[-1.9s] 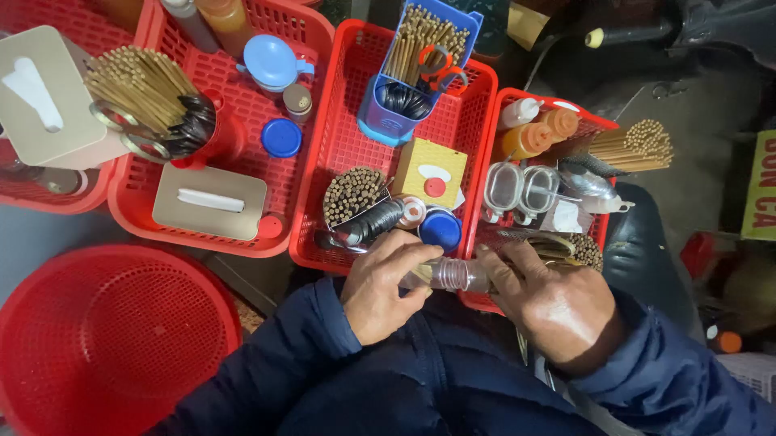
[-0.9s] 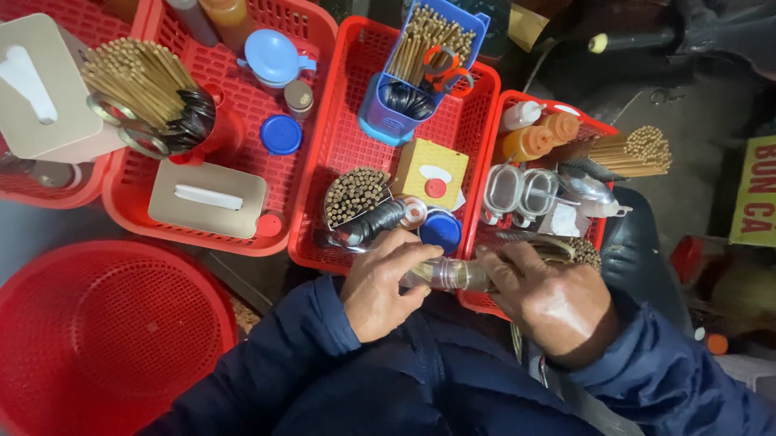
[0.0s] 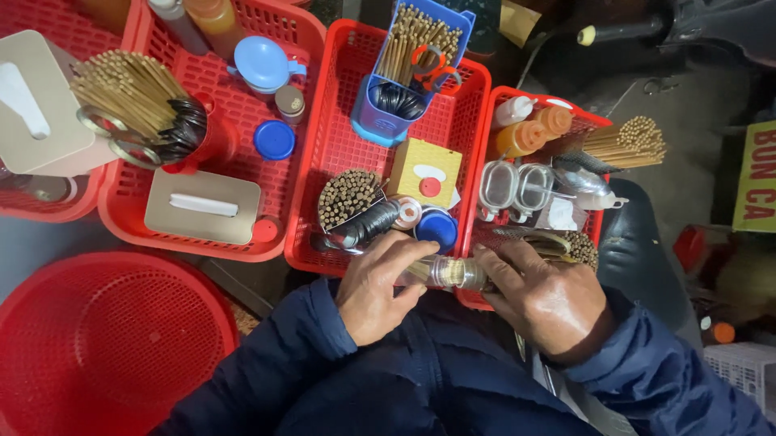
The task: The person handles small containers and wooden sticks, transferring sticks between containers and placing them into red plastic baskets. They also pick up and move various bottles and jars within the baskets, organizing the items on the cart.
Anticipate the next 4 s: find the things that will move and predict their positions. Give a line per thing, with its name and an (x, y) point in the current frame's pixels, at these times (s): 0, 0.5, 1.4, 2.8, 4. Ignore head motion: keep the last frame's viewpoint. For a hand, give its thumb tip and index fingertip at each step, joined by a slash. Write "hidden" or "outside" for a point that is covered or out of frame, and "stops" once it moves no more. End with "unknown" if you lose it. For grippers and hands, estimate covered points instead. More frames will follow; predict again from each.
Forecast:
clear jar with dark label: (483, 275) (484, 278) (488, 283) (501, 281) (500, 283)
bunch of toothpicks: (446, 272) (449, 273) (453, 276) (468, 273) (468, 274)
left hand: (422, 284)/(439, 247) (419, 279)/(433, 249) (418, 272)/(452, 260) (422, 271)/(454, 264) (430, 269)/(456, 257)
right hand: (488, 290)/(474, 250) (482, 291)/(483, 249) (480, 299)/(481, 252) (490, 297)/(492, 253) (488, 299)/(489, 253)

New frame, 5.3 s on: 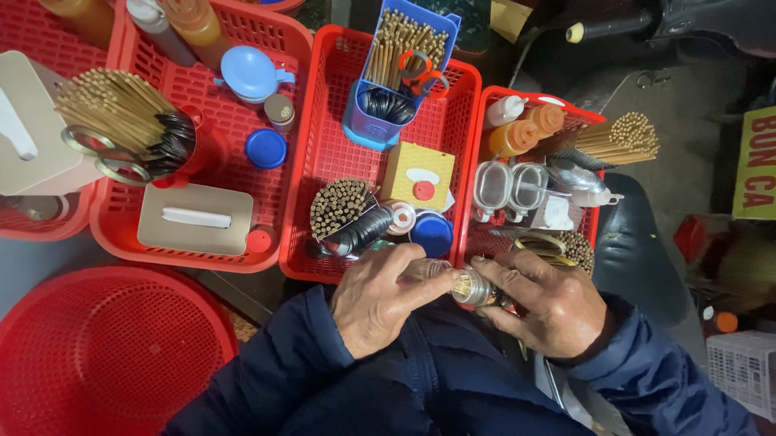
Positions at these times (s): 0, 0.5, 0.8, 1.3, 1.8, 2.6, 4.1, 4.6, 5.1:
small clear toothpick jar: (421, 272) (419, 268) (420, 265) (425, 269) (425, 275) (419, 282) (433, 282) (424, 282) (422, 280)
bunch of toothpicks: (462, 285) (461, 284) (464, 282) (473, 287) (474, 293) (495, 292) hidden (416, 282) (415, 280)
left hand: (415, 277)/(454, 273) (419, 275)/(449, 268) (422, 272)/(450, 265) (434, 271)/(462, 267) (439, 271)/(466, 270) (427, 289)/(434, 261) (414, 281)/(442, 258) (408, 290)/(430, 251) (410, 292)/(427, 245)
right hand: (481, 310)/(477, 261) (471, 307)/(476, 258) (469, 306)/(476, 257) (467, 306)/(476, 260) (463, 310)/(479, 265) (470, 312)/(499, 262) (486, 311)/(486, 265) (479, 312)/(477, 268) (481, 312)/(477, 266)

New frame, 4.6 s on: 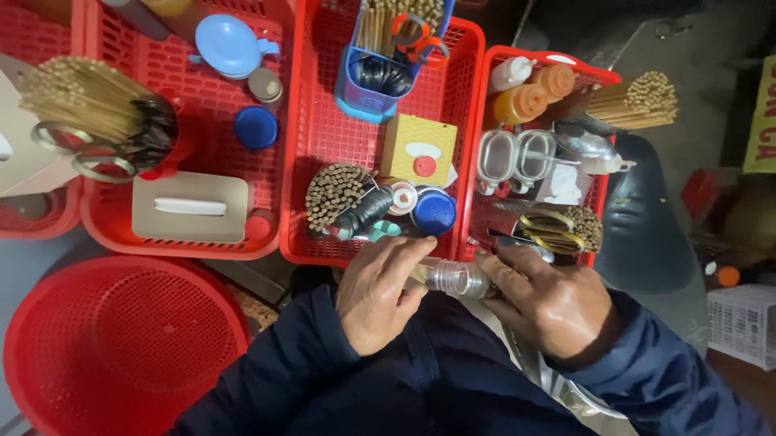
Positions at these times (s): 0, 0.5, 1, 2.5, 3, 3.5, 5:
bunch of toothpicks: (420, 272) (418, 269) (420, 271) (456, 279) (458, 282) (461, 282) (465, 281)
left hand: (411, 280)/(433, 242) (413, 280)/(430, 235) (414, 280)/(432, 238) (429, 269)/(461, 264) (427, 281)/(459, 276) (419, 280)/(461, 275) (425, 284)/(461, 274)

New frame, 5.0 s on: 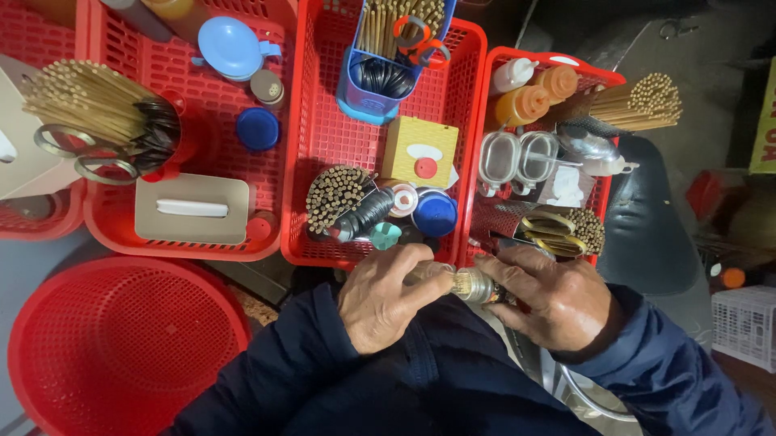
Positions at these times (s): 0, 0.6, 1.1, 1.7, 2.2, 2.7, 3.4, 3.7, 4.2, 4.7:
small clear toothpick jar: (426, 275) (422, 271) (430, 274) (426, 277) (427, 255) (476, 193) (484, 213) (483, 219) (455, 243) (442, 263)
clear jar with dark label: (491, 288) (488, 289) (488, 287) (506, 308) (518, 283) (584, 210) (588, 287) (580, 291) (539, 254) (515, 272)
bunch of toothpicks: (462, 283) (460, 283) (465, 283) (513, 312) (532, 281) (551, 232) (591, 303) (585, 306) (524, 249) (433, 264)
left hand: (422, 286)/(458, 277) (428, 275)/(442, 269) (428, 273)/(446, 258) (433, 280)/(440, 258) (436, 274)/(443, 228) (500, 232)/(496, 154) (495, 269)/(504, 197) (500, 271)/(504, 201) (455, 268)/(478, 223) (440, 282)/(463, 239)
right hand: (490, 301)/(475, 258) (482, 308)/(479, 258) (483, 308)/(482, 258) (481, 338)/(517, 276) (496, 305)/(537, 252) (594, 228)/(584, 156) (535, 304)/(627, 257) (533, 302)/(615, 261) (510, 271)/(551, 225) (508, 279)/(519, 243)

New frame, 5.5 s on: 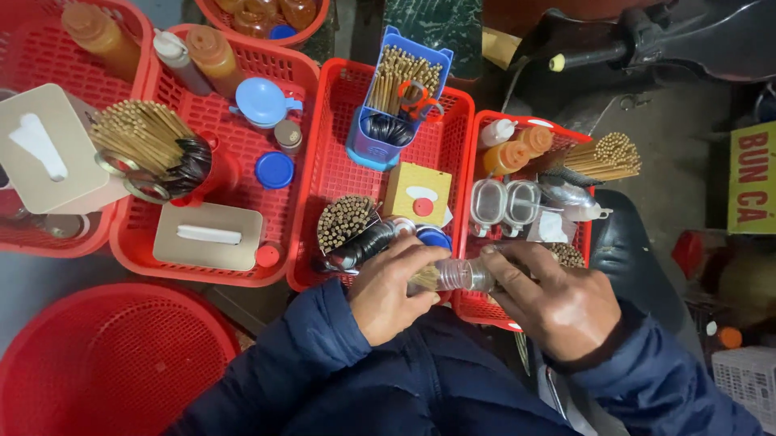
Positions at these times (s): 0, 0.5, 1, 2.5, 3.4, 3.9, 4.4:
small clear toothpick jar: (429, 276) (429, 279) (435, 282) (419, 259) (419, 263) (431, 284) (431, 289)
clear jar with dark label: (487, 276) (489, 279) (499, 288) (495, 287) (485, 286) (481, 289) (479, 292)
bunch of toothpicks: (426, 277) (459, 278) (475, 284) (500, 279) (487, 281) hidden hidden
left hand: (430, 290)/(448, 252) (427, 296)/(452, 250) (414, 300)/(457, 269) (442, 286)/(451, 246) (441, 288)/(452, 245) (438, 302)/(452, 264) (436, 302)/(448, 269)
right hand: (489, 285)/(490, 252) (491, 287)/(492, 257) (491, 299)/(494, 261) (480, 306)/(506, 263) (466, 305)/(492, 263) (475, 304)/(486, 267) (478, 302)/(480, 267)

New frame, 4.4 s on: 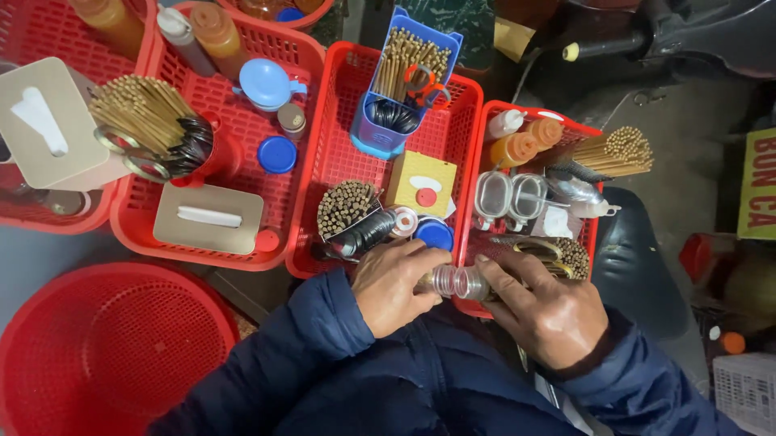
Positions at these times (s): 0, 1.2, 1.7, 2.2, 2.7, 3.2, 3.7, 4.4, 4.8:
small clear toothpick jar: (432, 280) (432, 286) (426, 299) (424, 299) (424, 297) (432, 309) (430, 306) (427, 300) (426, 295)
clear jar with dark label: (480, 285) (481, 291) (479, 308) (474, 312) (473, 311) (474, 309) (469, 306) (471, 304) (479, 300)
bunch of toothpicks: hidden (457, 287) (455, 303) (452, 308) (452, 307) (455, 308) (452, 305) (450, 301) (457, 298)
left hand: (437, 293)/(450, 261) (436, 300)/(453, 266) (450, 311)/(452, 294) (447, 304)/(449, 298) (445, 300)/(441, 300) (446, 287)/(443, 302) (435, 286)/(441, 296) (441, 298)/(436, 294) (455, 298)/(446, 296)
right hand: (479, 295)/(483, 259) (477, 300)/(482, 265) (475, 321)/(473, 282) (468, 323)/(469, 287) (467, 324)/(472, 286) (471, 320)/(475, 283) (471, 316)/(471, 280) (469, 314)/(470, 279) (473, 313)/(476, 276)

